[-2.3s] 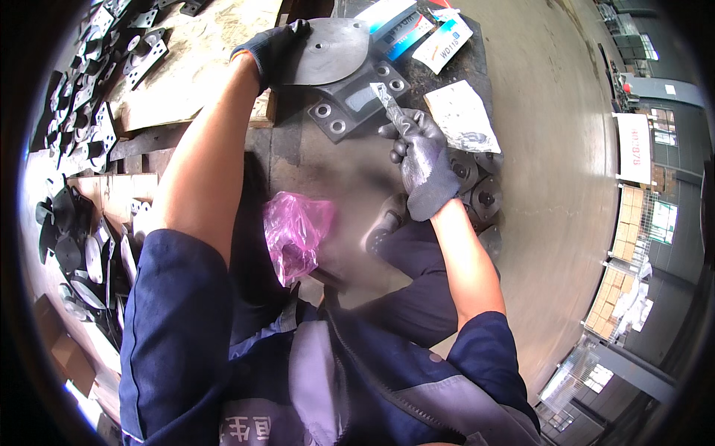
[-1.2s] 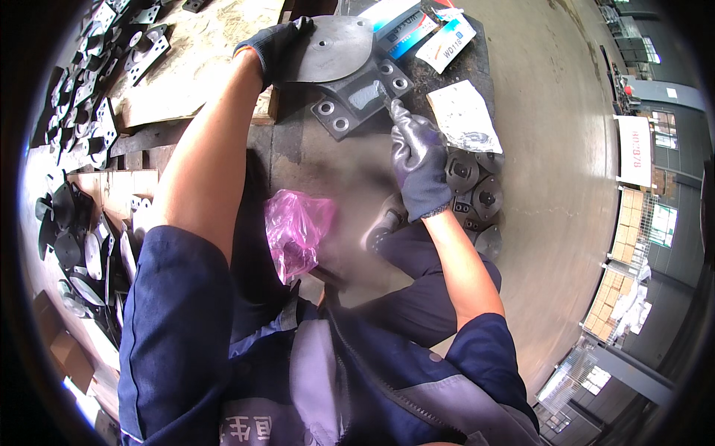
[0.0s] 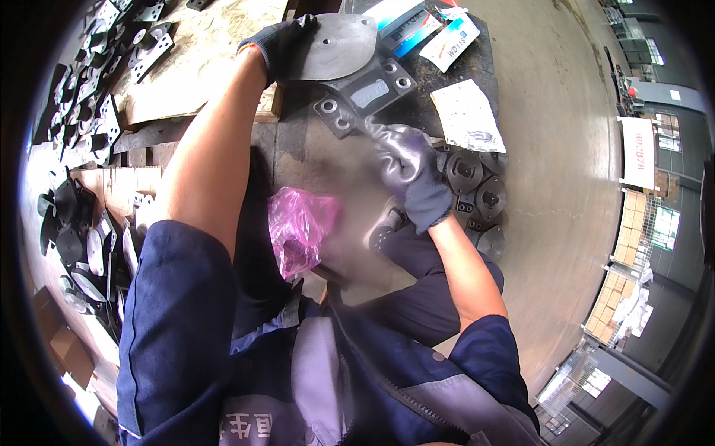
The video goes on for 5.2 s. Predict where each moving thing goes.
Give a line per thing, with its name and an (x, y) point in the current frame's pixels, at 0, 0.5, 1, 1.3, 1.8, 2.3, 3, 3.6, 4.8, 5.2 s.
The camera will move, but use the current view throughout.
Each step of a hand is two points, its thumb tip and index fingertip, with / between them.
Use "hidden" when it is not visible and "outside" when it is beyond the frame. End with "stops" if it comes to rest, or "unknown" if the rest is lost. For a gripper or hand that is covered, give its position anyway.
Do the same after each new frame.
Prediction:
metal mount with oval plate and four-hole base: (345, 69) (344, 69) (348, 70) (360, 68) (277, 31) (110, 170) (105, 216) stops
thin metal spatula: (369, 125) (397, 107) (424, 99) (445, 99) (482, 101) (521, 106) (524, 76) (538, 106) (518, 104) (511, 105)
metal mount with oval plate and four-hole base: hidden hidden hidden (151, 48) (151, 48) (151, 48) (151, 48) (154, 52) (203, 6) (209, 2)
left hand: (313, 24)/(308, 40) (313, 28)/(299, 43) (317, 27)/(307, 42) (320, 24)/(328, 30) outside (89, 153)/(88, 158) (103, 167)/(96, 172) (146, 64)/(144, 69) (166, 26)/(162, 30) (225, 21)/(213, 16)
right hand: (382, 137)/(377, 126) (407, 119)/(398, 116) (428, 119)/(425, 113) (424, 111)/(410, 105) (398, 84)/(371, 70) (523, 125)/(501, 103) (525, 97)/(514, 74) (530, 124)/(530, 102) (510, 119)/(509, 102) (508, 117)/(502, 102)

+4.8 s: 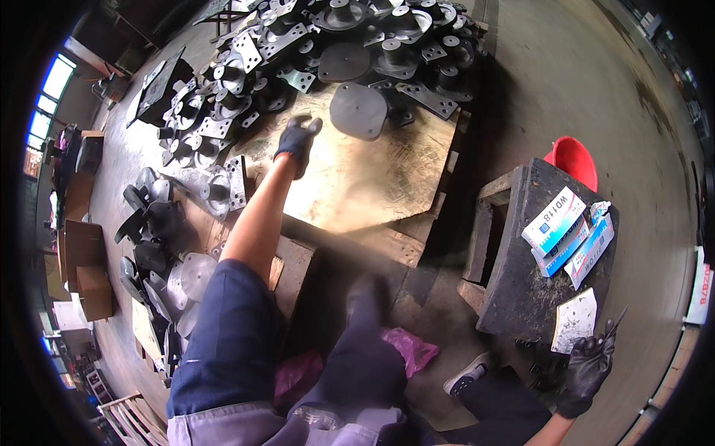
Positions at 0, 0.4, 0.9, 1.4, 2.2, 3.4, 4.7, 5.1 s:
thin metal spatula: (616, 327) (610, 326) (611, 331) (583, 360) (582, 342) (579, 342) (570, 349) (546, 334)
metal mount with oval plate and four-hole base: (364, 110) (371, 109) (352, 184) (450, 275) (513, 280) (516, 281) (512, 265) (515, 264)
left hand: (320, 118)/(314, 116) (384, 138)/(370, 122) (336, 186)/(338, 195) (426, 248)/(425, 238) (496, 230)/(491, 233) (503, 226)/(494, 223) (499, 214)/(487, 213) (502, 212)/(485, 216)
right hand: (604, 342)/(610, 320) (603, 341)/(605, 319) (607, 353)/(600, 330) (580, 369)/(577, 364) (578, 355)/(577, 352) (579, 348)/(579, 344) (573, 351)/(567, 349) (556, 351)/(556, 336)

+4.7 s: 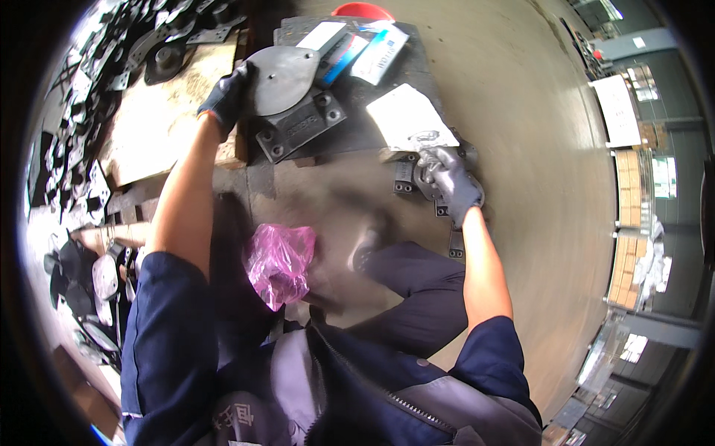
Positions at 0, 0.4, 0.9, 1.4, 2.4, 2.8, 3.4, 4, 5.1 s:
thin metal spatula: (428, 153) (339, 121) (310, 132) (308, 133) (308, 133) (309, 131) (337, 124) (448, 152) (441, 149)
right hand: (433, 153)/(425, 154) (366, 131)/(353, 118) (338, 136)/(318, 125) (334, 133)/(316, 124) (338, 135)/(318, 127) (340, 135)/(321, 124) (360, 128)/(360, 121) (460, 159)/(451, 165) (448, 159)/(446, 152)

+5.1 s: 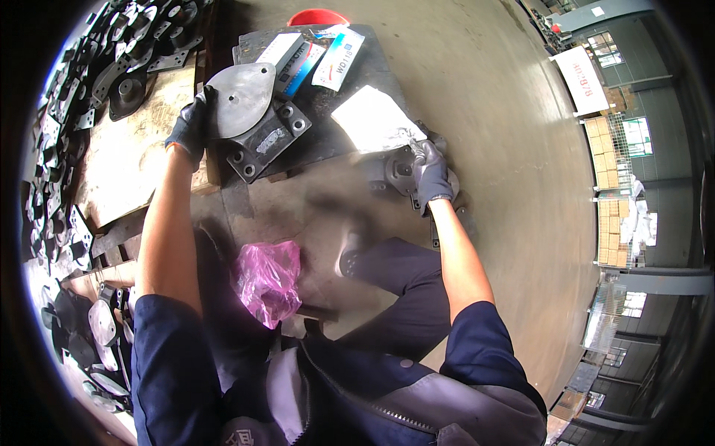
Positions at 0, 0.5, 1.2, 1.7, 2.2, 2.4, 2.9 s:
thin metal spatula: (414, 144) (359, 135) (307, 131) (313, 136) (300, 134) (296, 140) (286, 154)
metal mount with oval plate and four-hole base: (251, 116) (258, 111) (264, 107) stops
left hand: (208, 84)/(222, 97) (212, 87)/(223, 100) (217, 90)/(225, 104) stops
right hand: (422, 153)/(419, 147) (364, 146)/(360, 139) (321, 141)/(325, 148) (322, 151)/(317, 134) (314, 153)/(311, 139) (310, 157)/(307, 145) (302, 164)/(296, 152)

